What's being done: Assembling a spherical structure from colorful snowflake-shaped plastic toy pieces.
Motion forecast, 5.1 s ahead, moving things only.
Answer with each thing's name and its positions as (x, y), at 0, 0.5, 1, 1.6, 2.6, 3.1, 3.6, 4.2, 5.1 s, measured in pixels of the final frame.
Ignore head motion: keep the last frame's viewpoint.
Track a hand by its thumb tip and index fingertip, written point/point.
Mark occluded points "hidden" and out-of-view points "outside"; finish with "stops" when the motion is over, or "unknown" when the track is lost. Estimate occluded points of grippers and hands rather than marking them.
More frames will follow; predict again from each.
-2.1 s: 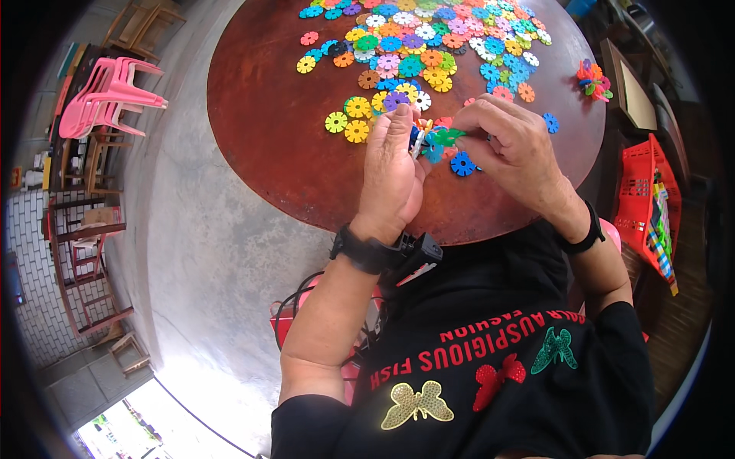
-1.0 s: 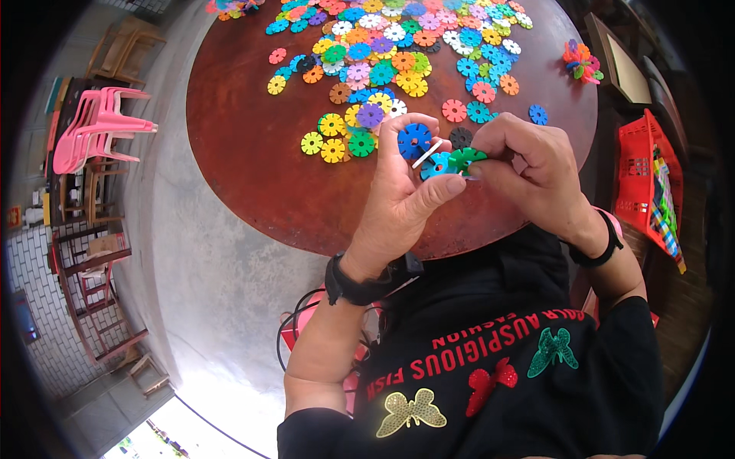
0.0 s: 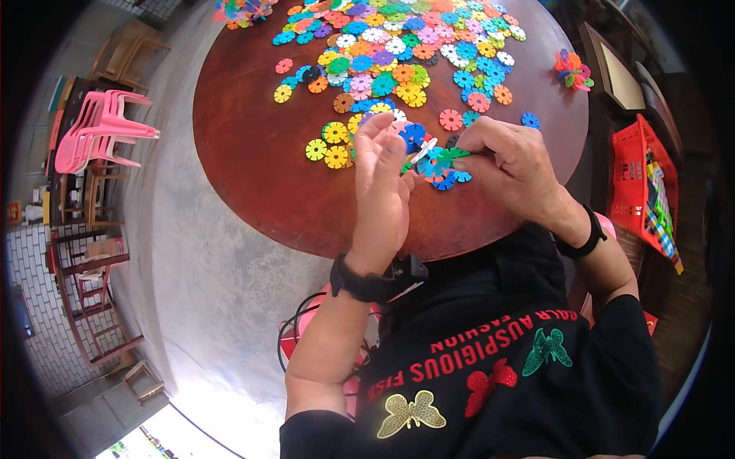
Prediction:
multicolored snowflake-piece ball assembly: (427, 154) (371, 138) (370, 150) (368, 155) (422, 164) (414, 169) (414, 173) (405, 162) (366, 145)
green snowflake piece: (452, 155) (377, 147) (369, 180) (355, 186) (443, 191) (439, 190) hidden hidden (392, 137)
yellow snowflake piece: hidden (412, 96) (416, 94) (457, 124) (445, 162) (444, 173) (441, 184) (431, 169) (395, 159)
left hand: (397, 133)/(395, 113) (316, 121)/(360, 112) (320, 127)/(365, 111) (327, 135)/(360, 115) (383, 136)/(404, 130) (396, 143)/(398, 142) (405, 155)/(404, 134) (371, 147)/(382, 123) (305, 126)/(343, 105)
right hand: (459, 160)/(463, 147) (414, 83)/(404, 73) (431, 89)/(416, 76) (472, 126)/(472, 112) (459, 164)/(462, 148) (455, 174)/(461, 162) (453, 184)/(461, 173) (441, 168)/(447, 160) (448, 68)/(439, 58)

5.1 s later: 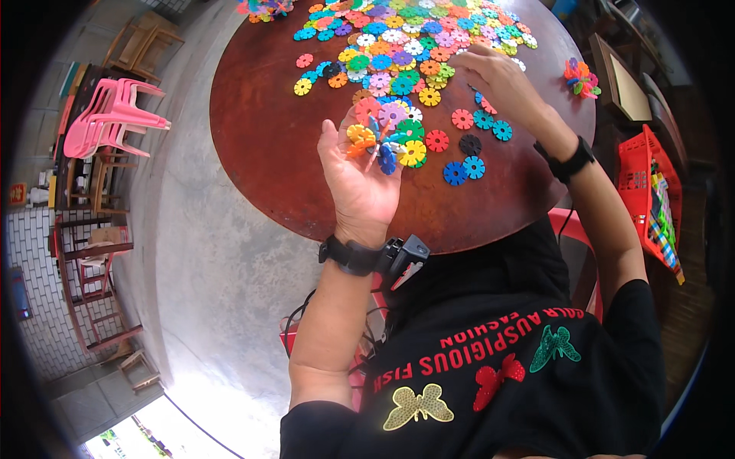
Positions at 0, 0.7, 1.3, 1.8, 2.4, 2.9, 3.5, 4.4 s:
multicolored snowflake-piece ball assembly: (385, 138) (387, 138) (412, 145) (411, 146) (403, 147) (431, 141) (454, 159) (445, 142)
green snowflake piece: (410, 132) (413, 132) hidden hidden (425, 140) hidden hidden (459, 121)
yellow snowflake piece: (411, 153) (415, 154) (438, 169) (436, 171) hidden hidden hidden (474, 130)
orange snowflake piece: hidden hidden (440, 147) (432, 157) (426, 160) (461, 126) (492, 151) (480, 159)
yellow-green snowflake piece: hidden (454, 114) (467, 103) stops
left hand: (327, 116)/(363, 99) (336, 115)/(367, 102) (390, 124)/(395, 105) (393, 128)/(397, 107) (364, 123)/(375, 105) (454, 157)/(428, 118) (481, 181)/(448, 133) (404, 127)/(410, 89)
right hand: (464, 71)/(455, 61) (450, 96)/(454, 94) (453, 147)/(448, 132) (445, 152)/(442, 141) (441, 157)/(438, 147) (475, 123)/(477, 115) (497, 158)/(506, 139) (488, 159)/(489, 142)

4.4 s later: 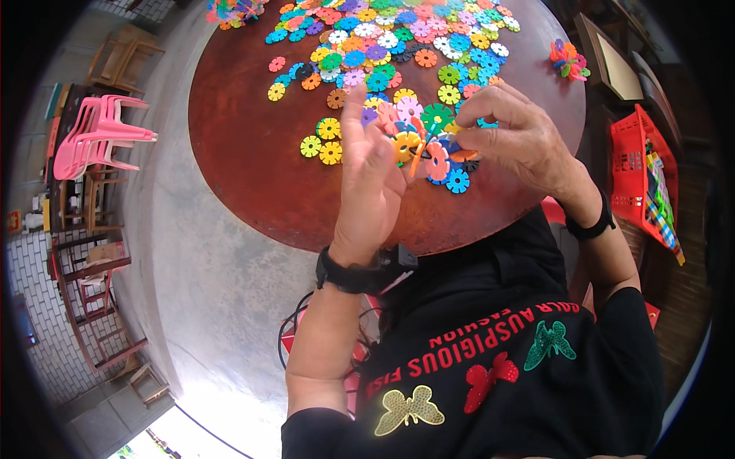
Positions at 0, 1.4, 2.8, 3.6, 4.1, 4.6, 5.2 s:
multicolored snowflake-piece ball assembly: (423, 140) (427, 153) (385, 141) (415, 148) (412, 151) (410, 162) (416, 171)
green snowflake piece: (436, 117) (410, 126) (366, 119) (407, 123) (404, 131) (407, 139) (411, 149)
yellow snowflake piece: (452, 125) (435, 122) (392, 114) (431, 121) (427, 130) (429, 147) (435, 156)
orange snowflake piece: (463, 155) (456, 137) (414, 125) (445, 130) (445, 135) hidden hidden
lime green snowflake piece: (449, 75) (449, 75) (456, 118) (453, 147) (456, 139) (447, 151) (444, 175)
left hand: (374, 131)/(383, 86) (380, 120)/(419, 105) (335, 114)/(382, 102) (377, 121)/(400, 106) (384, 118)/(397, 116) (374, 118)/(404, 123) (386, 124)/(414, 125)
right hand: (472, 154)/(471, 136) (468, 141)/(449, 113) (468, 115)/(471, 104) (462, 149)/(464, 135) (466, 143)/(466, 127) (456, 153)/(460, 136) (457, 174)/(459, 161)

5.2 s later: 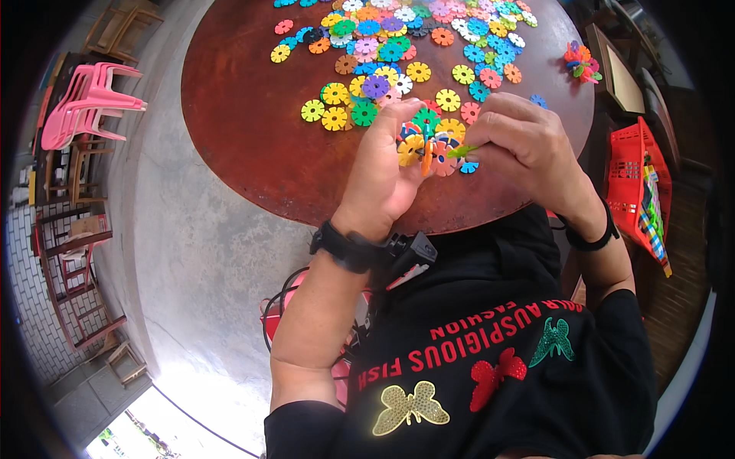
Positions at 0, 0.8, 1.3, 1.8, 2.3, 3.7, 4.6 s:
multicolored snowflake-piece ball assembly: (430, 143) (422, 128) (408, 111) (380, 101) (386, 100) (425, 131) (423, 133)
green snowflake piece: (425, 122) (413, 100) (383, 85) (352, 80) (358, 84) (398, 104) (393, 115)
yellow snowflake piece: (450, 131) (439, 110) (408, 83) (377, 69) (381, 75) (424, 102) (415, 106)
orange snowflake piece: hidden (453, 124) (433, 94) (403, 76) (405, 78) (447, 115) (440, 111)
lime green snowflake piece: (462, 150) (451, 132) (444, 121) (419, 99) (424, 96) (462, 137) (458, 127)
light blue snowflake piece: hidden hidden (477, 52) (473, 54) (478, 74) (451, 161) (458, 155)
left hand: (402, 92)/(429, 98) (382, 86)/(410, 77) (367, 85)/(407, 79) (314, 75)/(364, 68) (333, 71)/(382, 69) (384, 85)/(414, 83) (373, 79)/(399, 93)
right hand: (473, 151)/(478, 137) (475, 158)/(472, 150) (498, 94)/(492, 82) (481, 50)/(468, 37) (488, 75)/(485, 63) (477, 170)/(475, 157) (478, 165)/(476, 154)

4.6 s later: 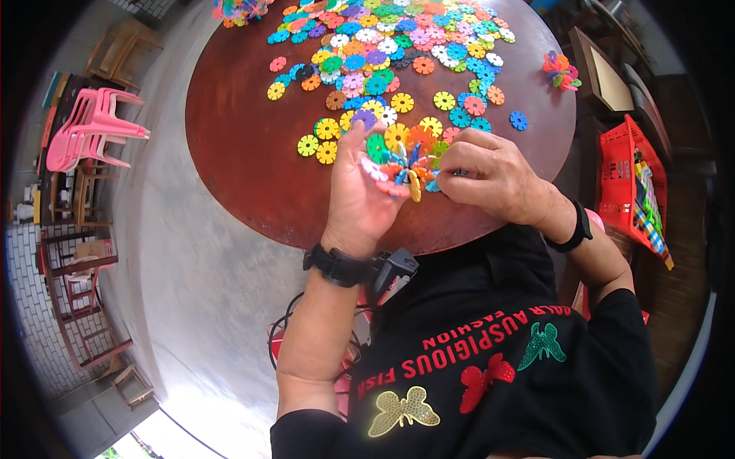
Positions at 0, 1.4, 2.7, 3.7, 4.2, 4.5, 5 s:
multicolored snowflake-piece ball assembly: (405, 162) (360, 137) (380, 137) (401, 149) (396, 151) (399, 160) (399, 164)
green snowflake piece: (378, 147) (333, 136) (343, 126) hidden hidden hidden hidden
yellow snowflake piece: (397, 138) (343, 121) (356, 109) hidden hidden hidden hidden
orange snowflake piece: (420, 140) (365, 113) (381, 106) hidden hidden (408, 145) (402, 142)
lime green snowflake piece: (439, 153) (386, 117) (404, 118) hidden hidden hidden (419, 159)
light blue snowflake piece: (436, 180) (392, 135) (413, 148) hidden hidden hidden hidden
yellow-green snowflake piece: (444, 101) (446, 113) (407, 167) (429, 153) (430, 153) (423, 163) (407, 190)
left hand: (358, 116)/(382, 126) (314, 118)/(344, 102) (352, 126)/(355, 82) (370, 114)/(389, 109) (366, 113)/(387, 111) (370, 113)/(393, 113) (360, 121)/(376, 117)
right hand: (459, 186)/(454, 177) (454, 110)/(457, 101) (432, 165)/(428, 160) (445, 147)/(446, 139) (440, 148)/(446, 138) (440, 159)/(442, 148) (425, 189)/(431, 187)

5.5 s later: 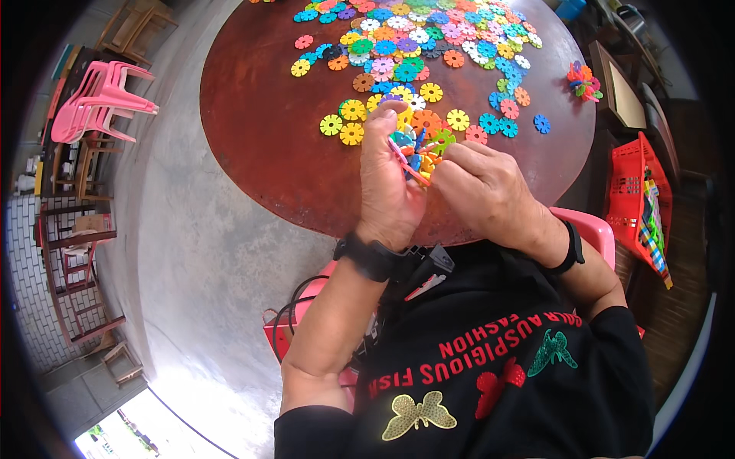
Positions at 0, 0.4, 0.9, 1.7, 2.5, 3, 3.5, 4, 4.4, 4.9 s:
multicolored snowflake-piece ball assembly: (419, 149) (390, 129) (443, 129) (433, 125) (447, 164) (432, 162) (436, 162) (435, 167) (420, 155) (444, 157)
green snowflake piece: hidden hidden hidden hidden (452, 189) (441, 186) (444, 189) (444, 196) (436, 180) (470, 162)
yellow snowflake piece: (402, 116) (368, 99) (414, 117) (401, 131) (428, 183) (418, 184) (423, 188) (422, 197) (413, 184) (457, 182)
orange snowflake piece: (426, 124) (394, 97) (431, 104) (409, 111) hidden hidden hidden hidden hidden (438, 186)
lime green snowflake piece: (443, 141) (418, 110) (453, 103) (429, 95) (417, 144) (406, 147) (403, 147) (408, 157) (412, 166) (416, 177)
light blue snowflake piece: hidden (425, 139) (474, 125) (454, 104) (439, 133) (419, 137) (422, 133) (416, 137) (391, 127) hidden
yellow-green snowflake piece: (424, 169) (413, 162) (472, 147) (466, 125) hidden hidden (442, 134) (439, 135) (419, 125) (422, 132)
left hand: (380, 110)/(401, 102) (342, 106)/(358, 70) (434, 131)/(429, 98) (432, 127)/(421, 98) (426, 141)/(421, 136) (414, 142)/(406, 137) (422, 136)/(419, 133) (434, 131)/(427, 130) (404, 118)/(402, 120) (424, 128)/(420, 121)
right hand: (447, 185)/(448, 177) (449, 132)/(448, 101) (476, 104)/(473, 91) (465, 130)/(471, 132) (455, 133)/(454, 119) (439, 132)/(435, 124) (458, 129)/(462, 127) (449, 140)/(460, 136) (446, 119)/(456, 116) (463, 128)/(471, 128)

